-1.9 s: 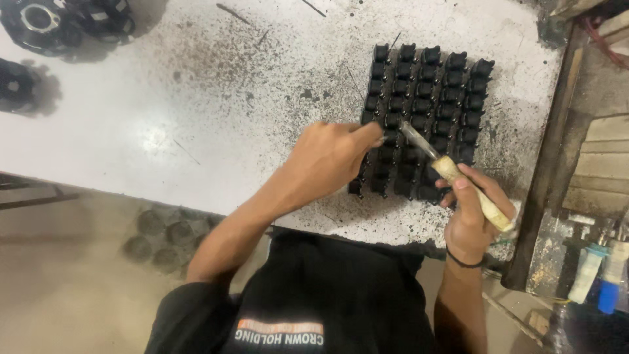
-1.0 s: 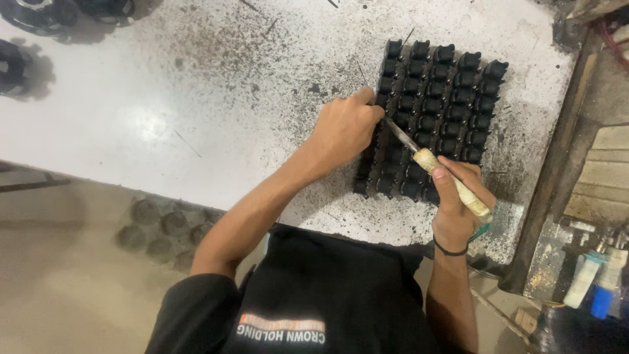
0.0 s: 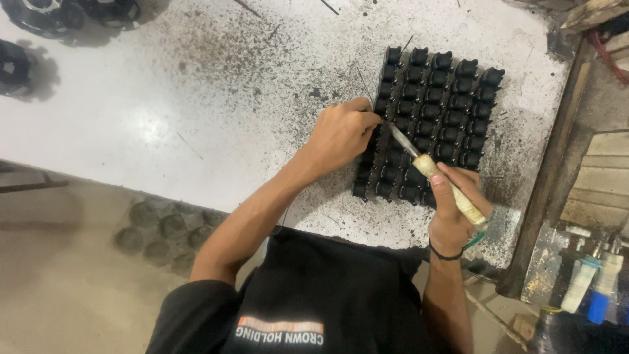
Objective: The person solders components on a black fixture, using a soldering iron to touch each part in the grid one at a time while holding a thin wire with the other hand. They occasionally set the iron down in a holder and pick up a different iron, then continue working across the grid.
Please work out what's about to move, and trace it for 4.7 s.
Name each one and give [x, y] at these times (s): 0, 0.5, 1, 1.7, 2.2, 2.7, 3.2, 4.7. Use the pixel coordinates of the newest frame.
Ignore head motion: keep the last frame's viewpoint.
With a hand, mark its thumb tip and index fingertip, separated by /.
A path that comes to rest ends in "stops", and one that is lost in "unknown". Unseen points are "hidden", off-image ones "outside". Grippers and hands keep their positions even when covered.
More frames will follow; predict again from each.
soldering iron with cream handle: [432, 171] [429, 171] [445, 152] [439, 151] [439, 151] [444, 150] [459, 151] [445, 135]
thin solder wire: [382, 121] [383, 119] [410, 53] [389, 105] [387, 104] [389, 102] [393, 101] [392, 87]
left hand: [372, 128]/[378, 122] [376, 122]/[375, 118] [383, 67]/[403, 56] [373, 109]/[376, 108] [375, 111]/[381, 108] [377, 105]/[380, 103] [389, 102]/[390, 101] [382, 90]/[389, 88]
right hand: [436, 177]/[443, 167] [432, 178]/[439, 168] [453, 155]/[456, 146] [444, 153]/[450, 145] [448, 155]/[451, 146] [447, 154]/[451, 145] [463, 153]/[471, 145] [455, 136]/[459, 127]

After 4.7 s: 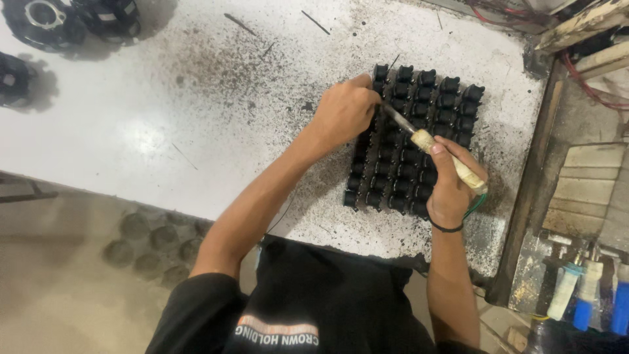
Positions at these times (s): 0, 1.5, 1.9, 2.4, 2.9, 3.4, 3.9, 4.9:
soldering iron with cream handle: [430, 147] [481, 115] [488, 101] [528, 113] [467, 107] [444, 105] stops
thin solder wire: [380, 101] hidden hidden hidden [410, 30] [385, 69] stops
left hand: [371, 104]/[377, 103] outside [401, 317]/[422, 316] [394, 273]/[416, 272] [392, 33]/[418, 22] [375, 68]/[381, 67] stops
right hand: [440, 148]/[443, 139] [488, 120]/[491, 109] [499, 109]/[501, 100] [552, 121]/[547, 110] [478, 112]/[479, 102] [452, 108]/[453, 99] stops

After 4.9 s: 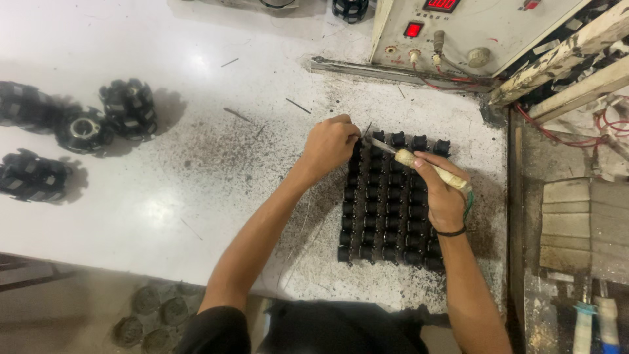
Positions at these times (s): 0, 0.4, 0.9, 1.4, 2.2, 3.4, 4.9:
soldering iron with cream handle: [412, 161] [421, 160] [414, 173] [411, 173] [411, 172] [410, 174] [433, 165]
thin solder wire: [360, 136] [361, 134] [358, 149] [358, 149] [359, 150] [360, 148] [382, 135]
left hand: [354, 136]/[356, 136] [355, 133]/[355, 135] [350, 149]/[353, 149] [353, 150]/[355, 148] [353, 150]/[357, 149] [355, 148]/[355, 148] [374, 136]/[378, 133]
right hand: [419, 163]/[419, 155] [428, 163]/[427, 154] [421, 173]/[421, 167] [418, 174]/[417, 167] [418, 171]/[418, 165] [415, 174]/[415, 167] [439, 167]/[440, 159]

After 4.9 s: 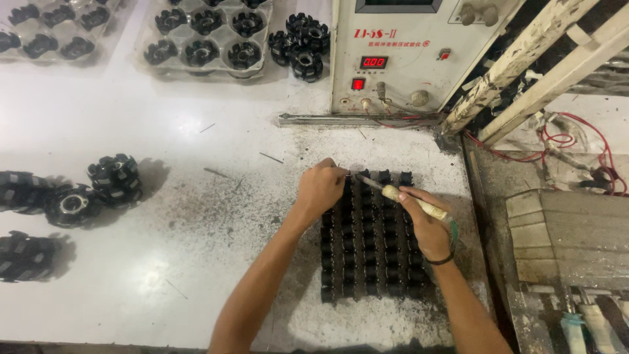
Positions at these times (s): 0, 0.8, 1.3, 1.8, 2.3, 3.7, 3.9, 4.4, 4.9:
soldering iron with cream handle: [397, 196] [396, 195] [397, 195] [397, 196] [400, 206] [396, 208] stops
left hand: [341, 176]/[345, 173] [345, 174]/[344, 177] [342, 176]/[345, 176] [346, 173]/[344, 173] [344, 188]/[346, 187] stops
right hand: [402, 197]/[403, 190] [402, 196]/[401, 189] [403, 196]/[402, 189] [402, 198]/[401, 190] [404, 206]/[404, 199] stops

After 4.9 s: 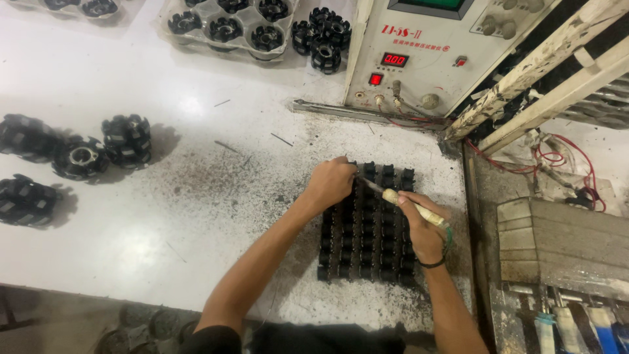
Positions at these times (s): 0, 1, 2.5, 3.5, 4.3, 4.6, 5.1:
soldering iron with cream handle: [397, 200] [397, 215] [396, 217] [401, 230] stops
thin solder wire: [357, 175] [354, 186] [353, 187] [352, 200] stops
left hand: [351, 175]/[351, 174] [347, 190]/[351, 186] [347, 189]/[348, 189] [347, 203]/[348, 200] stops
right hand: [402, 200]/[402, 193] [403, 215]/[403, 209] [401, 217]/[402, 211] [406, 230]/[408, 223] stops

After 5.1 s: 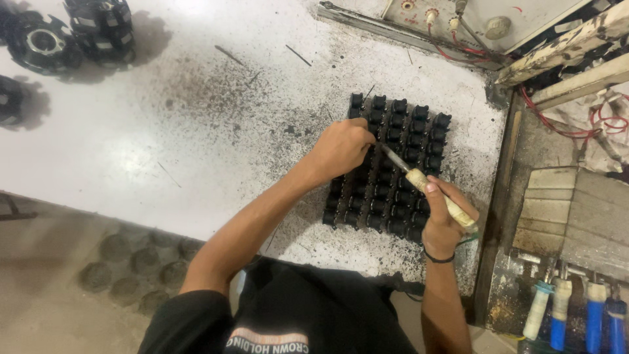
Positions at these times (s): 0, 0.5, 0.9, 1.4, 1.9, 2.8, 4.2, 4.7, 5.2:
soldering iron with cream handle: [424, 185] [419, 186] [423, 202] [416, 200] [420, 200] [421, 202] [416, 221] stops
thin solder wire: [374, 144] [378, 141] [372, 153] [376, 156] [372, 158] [371, 157] [369, 167] [371, 170] [369, 174]
left hand: [363, 145]/[371, 144] [368, 144]/[370, 141] [361, 154]/[366, 148] [365, 162]/[367, 157] [360, 162]/[366, 160] [362, 159]/[364, 159] [358, 172]/[363, 165] [359, 176]/[361, 173] [357, 180]/[364, 176]
right hand: [432, 186]/[435, 179] [424, 188]/[426, 181] [432, 206]/[434, 197] [420, 207]/[424, 198] [427, 203]/[430, 194] [428, 207]/[431, 201] [424, 224]/[427, 214] [422, 223]/[424, 214] [425, 219]/[426, 211]

